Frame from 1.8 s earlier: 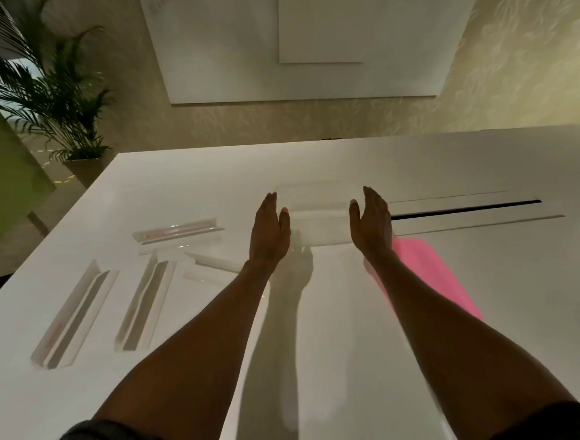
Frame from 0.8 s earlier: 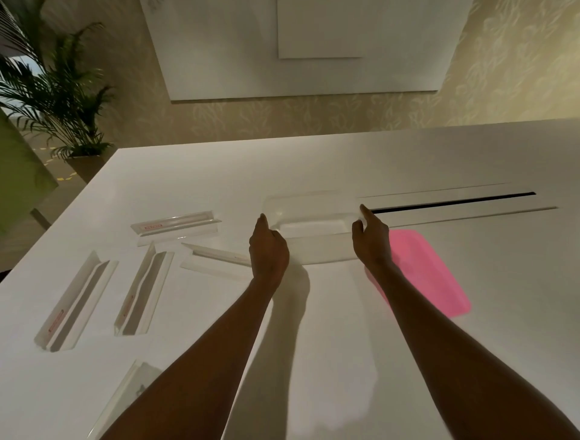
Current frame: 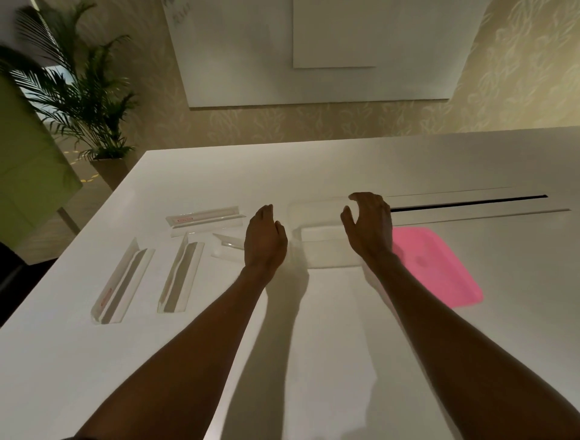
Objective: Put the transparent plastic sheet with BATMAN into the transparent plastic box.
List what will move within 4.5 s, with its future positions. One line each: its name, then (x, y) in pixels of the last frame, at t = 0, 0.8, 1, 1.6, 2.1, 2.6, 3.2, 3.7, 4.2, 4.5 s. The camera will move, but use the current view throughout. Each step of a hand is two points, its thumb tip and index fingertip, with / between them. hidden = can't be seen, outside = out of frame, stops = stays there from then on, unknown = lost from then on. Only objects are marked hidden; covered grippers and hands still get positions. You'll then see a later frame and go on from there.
transparent sheet labelled BATMAN: (241, 249) (241, 249) (247, 251) (240, 224) (269, 217) (312, 213) (336, 217) (332, 233) stops
left hand: (274, 223)/(267, 207) (232, 246)/(236, 229) (230, 244)/(237, 240) (204, 221)/(202, 223) (250, 235)/(246, 210) (297, 227)/(297, 215) (327, 222)/(321, 208) (316, 235)/(315, 221) (315, 231)/(314, 225) (318, 216)/(316, 208)
right hand: (348, 210)/(351, 201) (247, 241)/(255, 238) (259, 243)/(260, 248) (249, 213)/(265, 204) (291, 209)/(299, 203) (336, 209)/(340, 197) (354, 225)/(350, 212) (350, 230)/(343, 218) (347, 230)/(343, 218) (344, 213)/(343, 208)

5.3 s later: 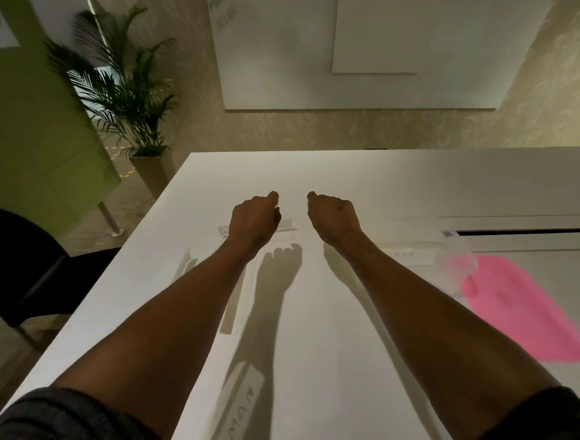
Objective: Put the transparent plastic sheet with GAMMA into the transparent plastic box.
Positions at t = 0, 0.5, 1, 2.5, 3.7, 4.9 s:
transparent sheet labelled GAMMA: (263, 229) (263, 229) (256, 231) (364, 231) (413, 260) (407, 276)
left hand: (271, 207)/(269, 205) (240, 223)/(238, 217) (229, 222)/(239, 226) (341, 249)/(342, 233) (399, 266)/(384, 251) (379, 238)/(379, 245)
right hand: (325, 213)/(318, 210) (276, 217)/(279, 213) (290, 241)/(279, 230) (396, 235)/(408, 204) (430, 265)/(445, 259) (429, 236)/(423, 240)

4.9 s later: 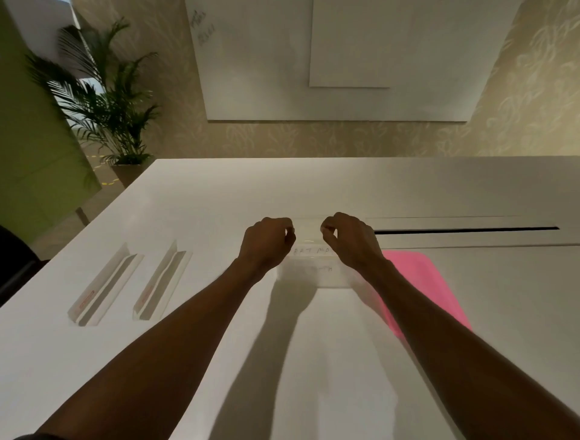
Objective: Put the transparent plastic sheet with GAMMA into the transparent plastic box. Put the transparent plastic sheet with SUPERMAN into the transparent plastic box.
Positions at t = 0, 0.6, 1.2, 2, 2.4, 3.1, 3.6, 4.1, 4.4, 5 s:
transparent sheet labelled SUPERMAN: (137, 396) (137, 396) (137, 396) (131, 388) (151, 367) (280, 300) (310, 231) (321, 238) (323, 244) (322, 248)
left hand: (285, 231)/(287, 237) (168, 289)/(171, 294) (98, 389)/(99, 365) (98, 415)/(103, 362) (119, 377)/(142, 344) (247, 312)/(253, 291) (292, 235)/(291, 218) (305, 240)/(304, 226) (308, 246)/(304, 232) (300, 240)/(300, 239)
right hand: (327, 228)/(325, 233) (193, 292)/(194, 296) (110, 388)/(121, 353) (133, 352)/(137, 318) (165, 324)/(180, 308) (315, 287)/(321, 279) (331, 241)/(330, 228) (339, 241)/(340, 230) stops

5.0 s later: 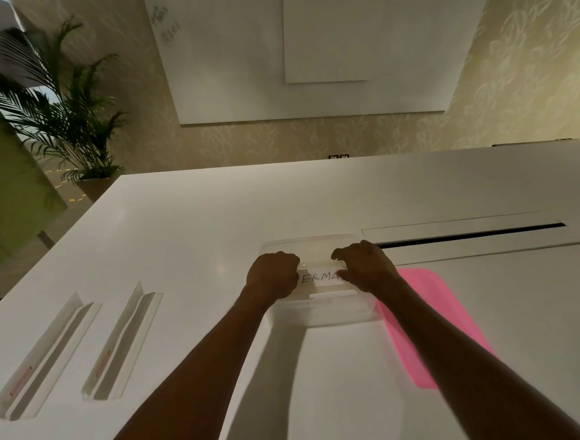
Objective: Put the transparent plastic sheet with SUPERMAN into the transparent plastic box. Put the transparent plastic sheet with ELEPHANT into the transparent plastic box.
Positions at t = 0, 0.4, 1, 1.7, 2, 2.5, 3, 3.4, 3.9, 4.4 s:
transparent sheet labelled ELEPHANT: (122, 343) (122, 343) (122, 343) (122, 343) (122, 343) (119, 342) (137, 317) (133, 316) (176, 326) (257, 317)
left hand: (291, 269)/(291, 266) (296, 264)/(294, 253) (237, 251)/(240, 257) (98, 307)/(103, 316) (89, 322)/(99, 322) (97, 333)/(117, 325) (76, 314)/(91, 332) (74, 320)/(95, 331) (118, 329)/(128, 355) (232, 368)/(238, 330)
right hand: (335, 267)/(333, 250) (334, 268)/(331, 256) (302, 246)/(302, 250) (149, 289)/(156, 291) (128, 306)/(135, 314) (121, 323)/(123, 334) (146, 320)/(151, 322) (140, 321)/(149, 326) (212, 313)/(220, 309) (287, 305)/(296, 287)

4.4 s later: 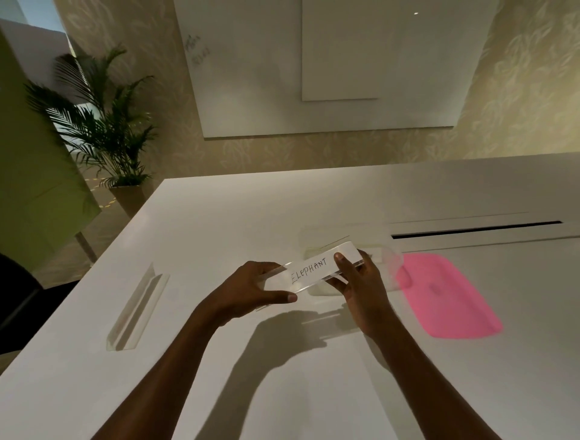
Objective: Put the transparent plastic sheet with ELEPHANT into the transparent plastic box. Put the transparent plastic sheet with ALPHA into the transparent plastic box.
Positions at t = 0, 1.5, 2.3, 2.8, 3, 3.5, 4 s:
transparent sheet labelled ELEPHANT: (309, 269) (348, 265) (348, 273) stops
left hand: (297, 297)/(295, 278) (335, 267)/(325, 261) (329, 259)/(321, 265) (315, 233)/(312, 239) (286, 236)/(280, 244) (180, 262)/(172, 275) (131, 295)/(130, 288)
right hand: (335, 257)/(337, 250) (369, 261)/(363, 253) (370, 256)/(366, 257) (363, 236)/(362, 235) (347, 231)/(347, 236) (244, 258)/(247, 261) (166, 286)/(171, 290)

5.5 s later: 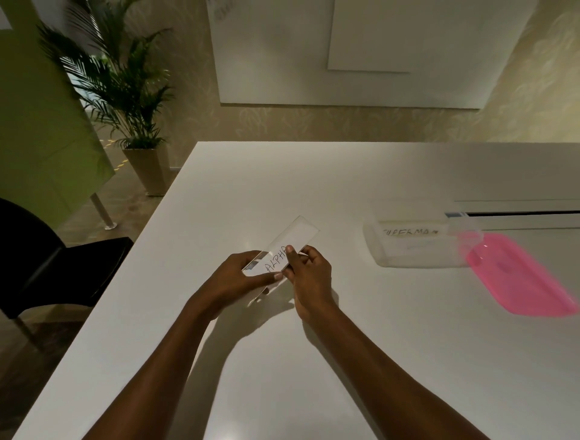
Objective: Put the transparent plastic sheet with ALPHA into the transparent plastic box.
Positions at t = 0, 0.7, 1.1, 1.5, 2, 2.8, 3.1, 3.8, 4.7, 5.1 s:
transparent plastic box: (420, 236) (420, 236) (420, 236) (420, 236) (420, 236) (420, 236) (420, 236) (423, 233) (377, 265) (362, 277)
transparent sheet labelled ALPHA: (279, 257) (390, 268) (463, 236) (467, 203) (449, 207) (444, 217) (444, 217) (382, 257) stops
left hand: (282, 269)/(279, 265) (378, 289)/(368, 265) (429, 255)/(412, 238) (432, 221)/(412, 203) (418, 221)/(405, 207) (402, 216)/(393, 210) (408, 244)/(394, 223) (395, 211)/(382, 192) (337, 239)/(327, 217) (324, 253)/(314, 227)
right hand: (288, 248)/(292, 257) (414, 238)/(405, 238) (460, 238)/(462, 226) (459, 213)/(463, 201) (435, 222)/(443, 215) (435, 219)/(432, 210) (429, 241)/(428, 219) (432, 213)/(444, 194) (396, 236)/(401, 216) (383, 251)/(392, 226)

